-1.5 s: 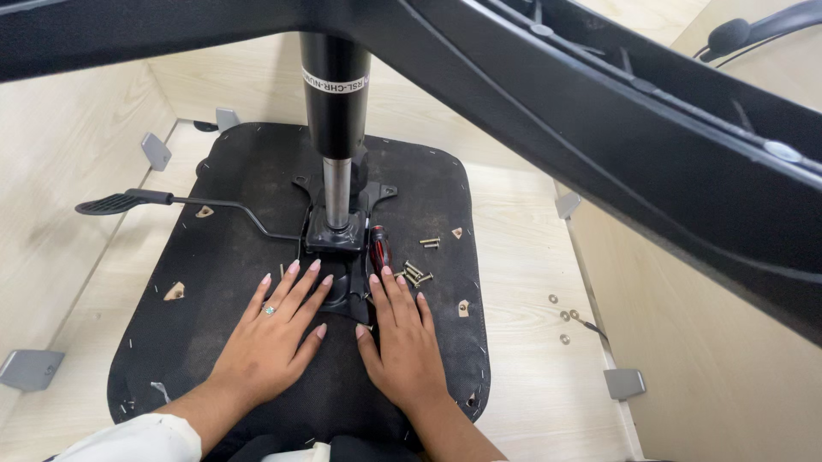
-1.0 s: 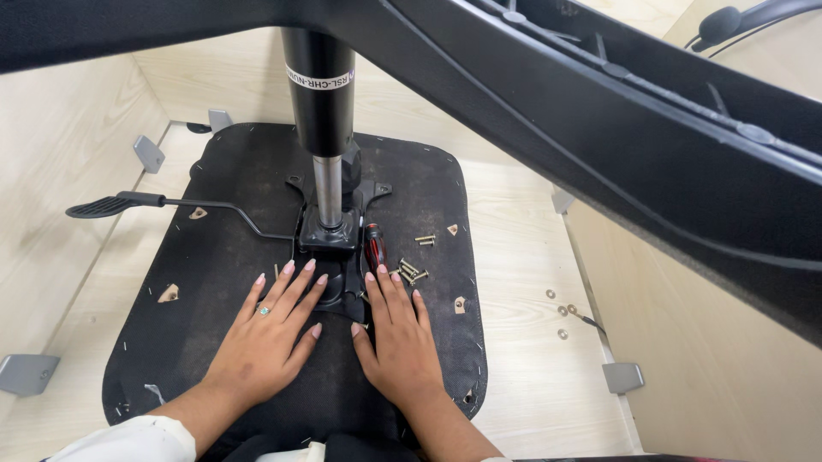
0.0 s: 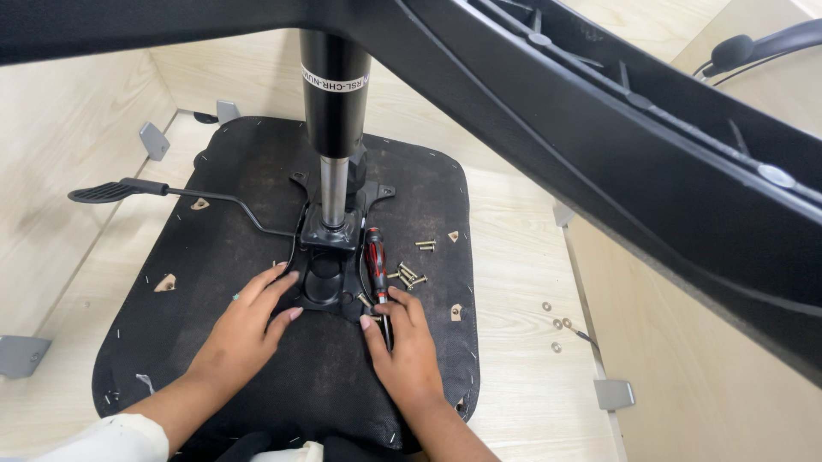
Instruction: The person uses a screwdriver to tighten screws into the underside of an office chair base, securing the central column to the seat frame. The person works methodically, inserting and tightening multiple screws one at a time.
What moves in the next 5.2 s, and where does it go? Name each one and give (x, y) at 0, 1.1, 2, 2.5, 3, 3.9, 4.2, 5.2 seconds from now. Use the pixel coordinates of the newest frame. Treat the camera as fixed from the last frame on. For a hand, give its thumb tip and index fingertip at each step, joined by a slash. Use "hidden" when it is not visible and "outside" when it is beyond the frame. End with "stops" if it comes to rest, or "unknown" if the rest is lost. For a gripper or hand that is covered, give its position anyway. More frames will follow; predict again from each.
red and black screwdriver: (380, 285) (323, 288) (235, 292) (236, 283) (234, 285) (301, 292) (311, 299) (345, 292)
brass screw: (376, 317) hidden hidden hidden (379, 318) hidden hidden (288, 279)
left hand: (295, 311)/(295, 274) (302, 288)/(324, 291) (252, 301)/(250, 280) (255, 302)/(248, 283) (260, 293)/(248, 277) (321, 273)/(300, 233) (332, 293)/(345, 271) (301, 282)/(306, 271)
right hand: (365, 321)/(379, 308) (342, 323)/(343, 301) (379, 308)/(386, 315) (383, 307)/(387, 311) (368, 327)/(386, 312) (340, 285)/(340, 282) (340, 277)/(343, 280) (357, 293)/(340, 293)

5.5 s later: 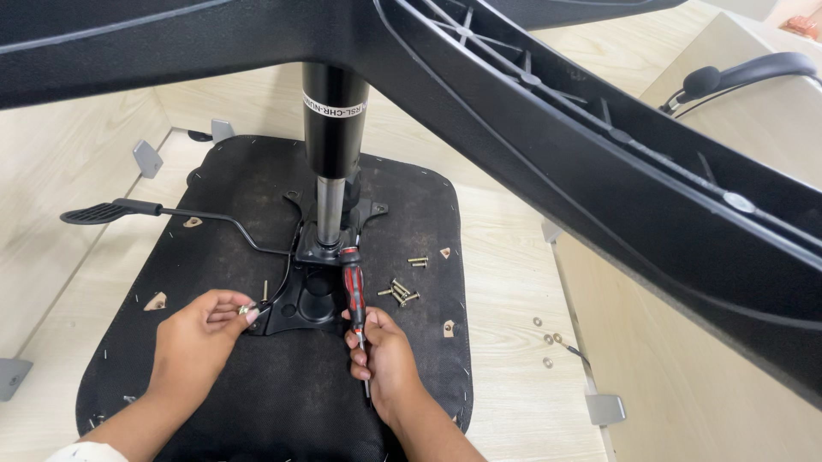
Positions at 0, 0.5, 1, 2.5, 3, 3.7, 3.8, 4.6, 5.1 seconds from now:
left hand: (251, 316)/(248, 305) (255, 327)/(256, 312) (256, 325)/(255, 312) (249, 324)/(253, 316) (258, 320)/(254, 305) (268, 327)/(257, 305) (270, 320)/(251, 309) (257, 327)/(247, 320) (261, 328)/(250, 318)

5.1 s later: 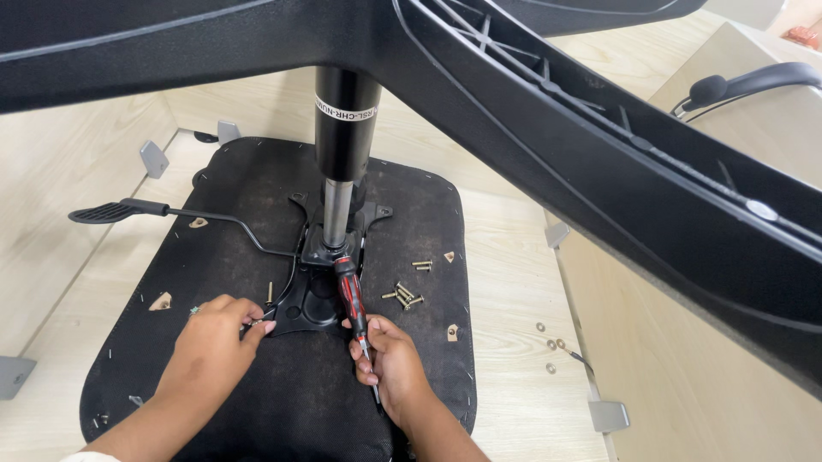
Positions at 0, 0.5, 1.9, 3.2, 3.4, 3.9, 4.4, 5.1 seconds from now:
left hand: (267, 327)/(256, 318) (265, 327)/(252, 318) (258, 331)/(279, 314) (268, 327)/(253, 326) (266, 327)/(252, 326) (265, 332)/(252, 321) (259, 329)/(259, 316) (267, 332)/(249, 321)

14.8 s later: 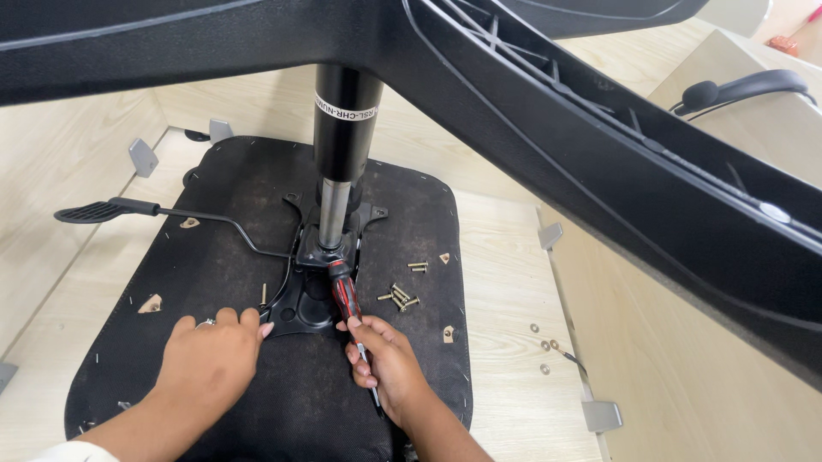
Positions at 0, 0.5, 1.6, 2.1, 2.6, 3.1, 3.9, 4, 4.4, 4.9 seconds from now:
left hand: (264, 332)/(241, 339) (241, 340)/(247, 320) (256, 327)/(239, 332) (241, 341)/(248, 322) (244, 336)/(248, 325) (256, 327)/(241, 332) (234, 349)/(254, 325) (233, 347)/(255, 325) (256, 334)/(246, 333) (245, 344)/(248, 325)

